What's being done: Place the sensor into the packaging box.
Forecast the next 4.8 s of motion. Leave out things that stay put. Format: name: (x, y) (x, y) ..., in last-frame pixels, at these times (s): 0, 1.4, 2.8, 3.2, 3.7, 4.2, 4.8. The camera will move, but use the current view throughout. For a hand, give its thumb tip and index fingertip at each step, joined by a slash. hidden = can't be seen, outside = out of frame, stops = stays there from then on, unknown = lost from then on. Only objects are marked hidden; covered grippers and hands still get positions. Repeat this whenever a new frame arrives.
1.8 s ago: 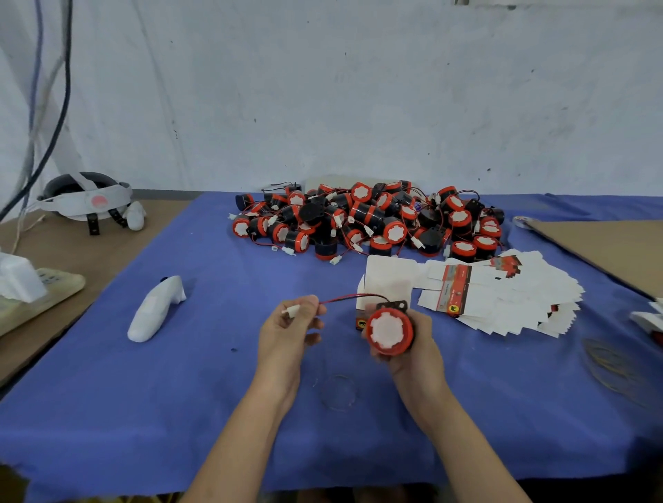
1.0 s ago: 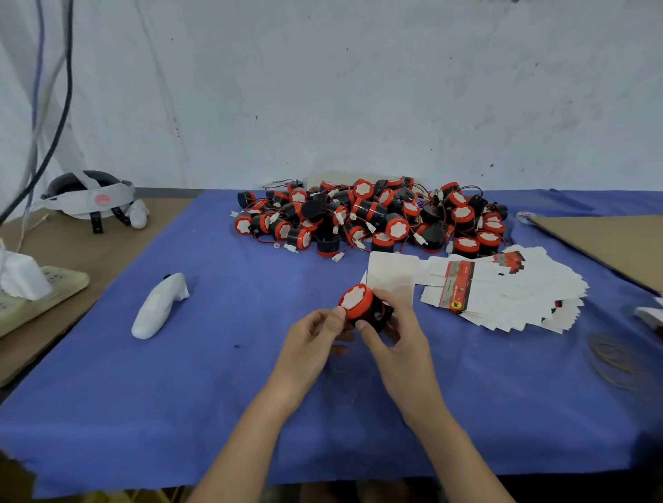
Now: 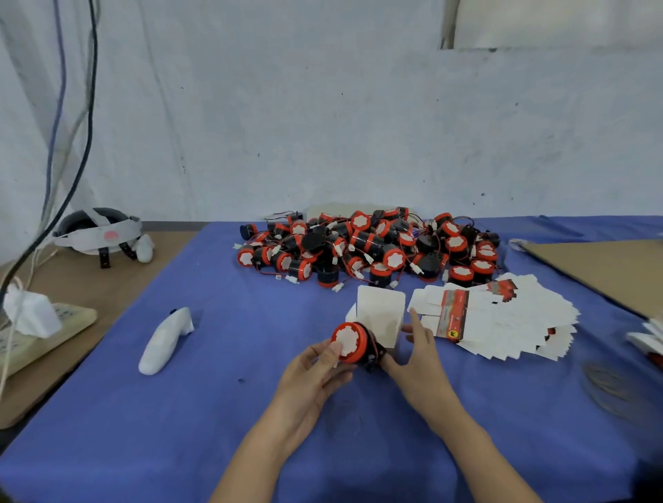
red and white packaging box: (377, 330) (353, 345) (359, 342) stops
left hand: (337, 343)/(346, 346) (341, 347)/(342, 327) (323, 332)/(339, 326) (337, 333)/(344, 327) (338, 337)/(331, 340) (318, 329)/(321, 317) (335, 330)/(343, 322)
right hand: (378, 352)/(406, 304) (355, 368)/(368, 330) (368, 365)/(376, 318) (365, 365)/(376, 318) (365, 363)/(377, 318) (372, 364)/(378, 319) (374, 364)/(375, 319)

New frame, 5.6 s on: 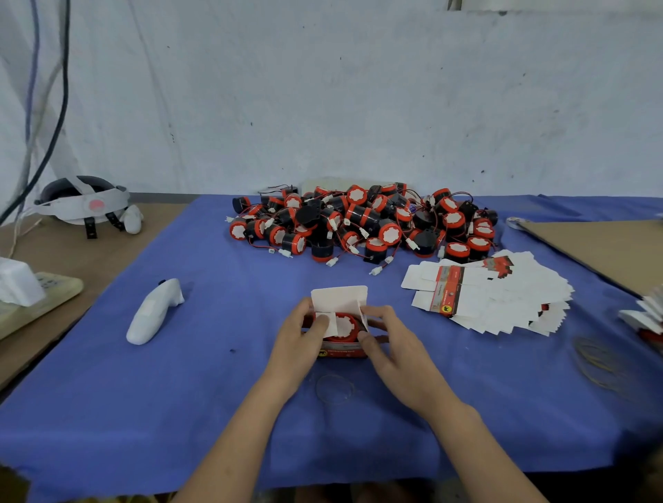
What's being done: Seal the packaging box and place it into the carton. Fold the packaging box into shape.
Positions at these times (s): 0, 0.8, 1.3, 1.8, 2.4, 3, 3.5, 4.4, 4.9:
red and white packaging box: (340, 329) (339, 342) (338, 341) (338, 348) (338, 345) (335, 342) (335, 343) (538, 272) hidden
left hand: (323, 317)/(333, 302) (315, 322)/(340, 321) (336, 345)/(341, 321) (328, 332)/(333, 321) (319, 340)/(327, 321) (326, 352)/(331, 333) (322, 353)/(326, 342) (516, 260)/(505, 259) (610, 304)/(616, 283)
right hand: (361, 332)/(357, 312) (350, 343)/(350, 319) (346, 350)/(344, 325) (357, 335)/(344, 324) (350, 346)/(347, 340) (346, 356)/(347, 347) (346, 354)/(347, 350) (545, 308)/(532, 305) (515, 337)/(502, 324)

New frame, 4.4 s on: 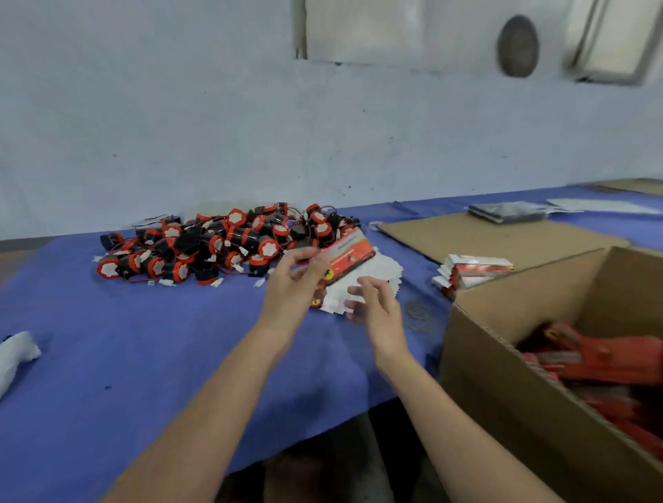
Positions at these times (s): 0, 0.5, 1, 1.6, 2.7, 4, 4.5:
red and white packaging box: (323, 285) (323, 285) (323, 285) (308, 295) (291, 302) (221, 321) (219, 327)
left hand: (327, 252)/(324, 252) (386, 270)/(390, 256) (218, 340)/(225, 339) (209, 338)/(219, 333) (205, 337)/(216, 329) (193, 313)/(204, 313) (171, 319)/(186, 320)
right hand: (364, 282)/(356, 282) (352, 308)/(344, 301) (321, 309)/(320, 274) (324, 314)/(310, 290) (302, 310)/(326, 295) (236, 315)/(241, 295) (211, 340)/(240, 297)

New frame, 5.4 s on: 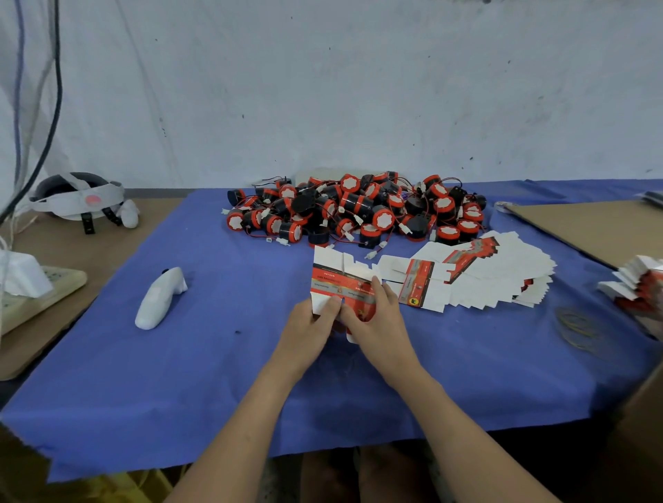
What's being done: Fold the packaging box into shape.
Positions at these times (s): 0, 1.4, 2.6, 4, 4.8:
red and white packaging box: (343, 289) (345, 297) (343, 283) (359, 290) (350, 300)
left hand: (335, 295)/(345, 297) (346, 299)/(327, 260) (326, 279)/(336, 269) (323, 281)/(340, 300) (327, 293)/(339, 305)
right hand: (339, 301)/(372, 270) (353, 295)/(332, 297) (341, 284)/(357, 243) (340, 305)/(355, 284) (329, 316)/(346, 293)

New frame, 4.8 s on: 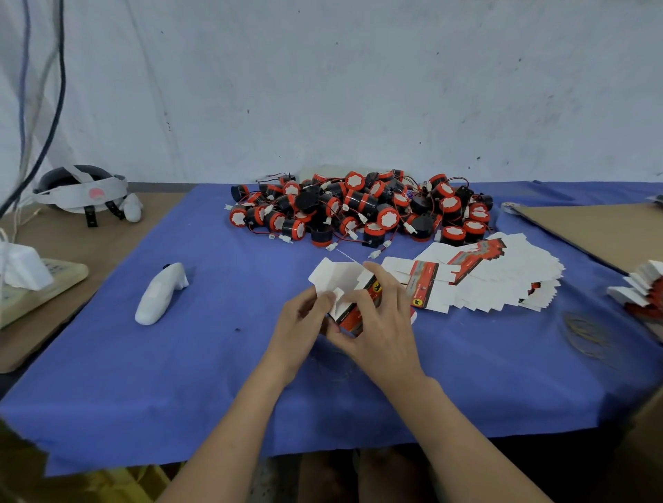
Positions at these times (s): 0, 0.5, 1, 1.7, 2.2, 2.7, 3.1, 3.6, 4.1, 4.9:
red and white packaging box: (352, 300) (350, 302) (349, 306) (354, 308) (351, 308) (345, 311) (341, 312) (337, 309) (338, 294) (329, 300)
left hand: (329, 293)/(342, 305) (327, 296)/(336, 311) (327, 296)/(335, 278) (336, 296)/(349, 289) (337, 296)/(346, 291) (333, 294)/(336, 281) (331, 300)/(333, 285) (323, 298)/(327, 283) (318, 295)/(324, 281) (335, 305)/(340, 293)
right hand: (331, 316)/(349, 293) (327, 319)/(352, 270) (326, 323)/(345, 290) (330, 321)/(349, 282) (328, 323)/(348, 274) (324, 328)/(335, 277) (324, 330)/(328, 279) (318, 324)/(335, 266) (335, 322)/(361, 263) (325, 331)/(354, 263)

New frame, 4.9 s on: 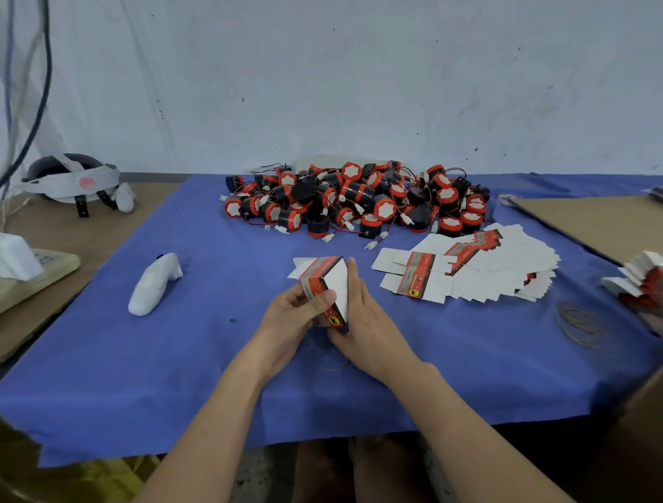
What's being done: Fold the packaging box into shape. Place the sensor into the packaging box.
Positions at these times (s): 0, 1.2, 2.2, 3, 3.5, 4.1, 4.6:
red and white packaging box: (325, 290) (345, 273) (335, 271) (334, 274) (334, 274) (334, 274) (327, 282)
red and black round sensor with wire: (384, 207) (384, 207) (384, 207) (379, 204) (391, 204) (416, 253) (417, 254)
left hand: (332, 294)/(337, 283) (290, 265)/(294, 255) (316, 280)/(313, 264) (242, 257)/(263, 258) (246, 256)/(266, 259) (286, 265)/(289, 254) (323, 291)/(319, 271)
right hand: (321, 321)/(351, 253) (390, 289)/(397, 262) (355, 266)/(372, 250) (373, 210)/(388, 189) (388, 206)/(399, 198) (424, 263)/(406, 254) (424, 260)/(405, 247)

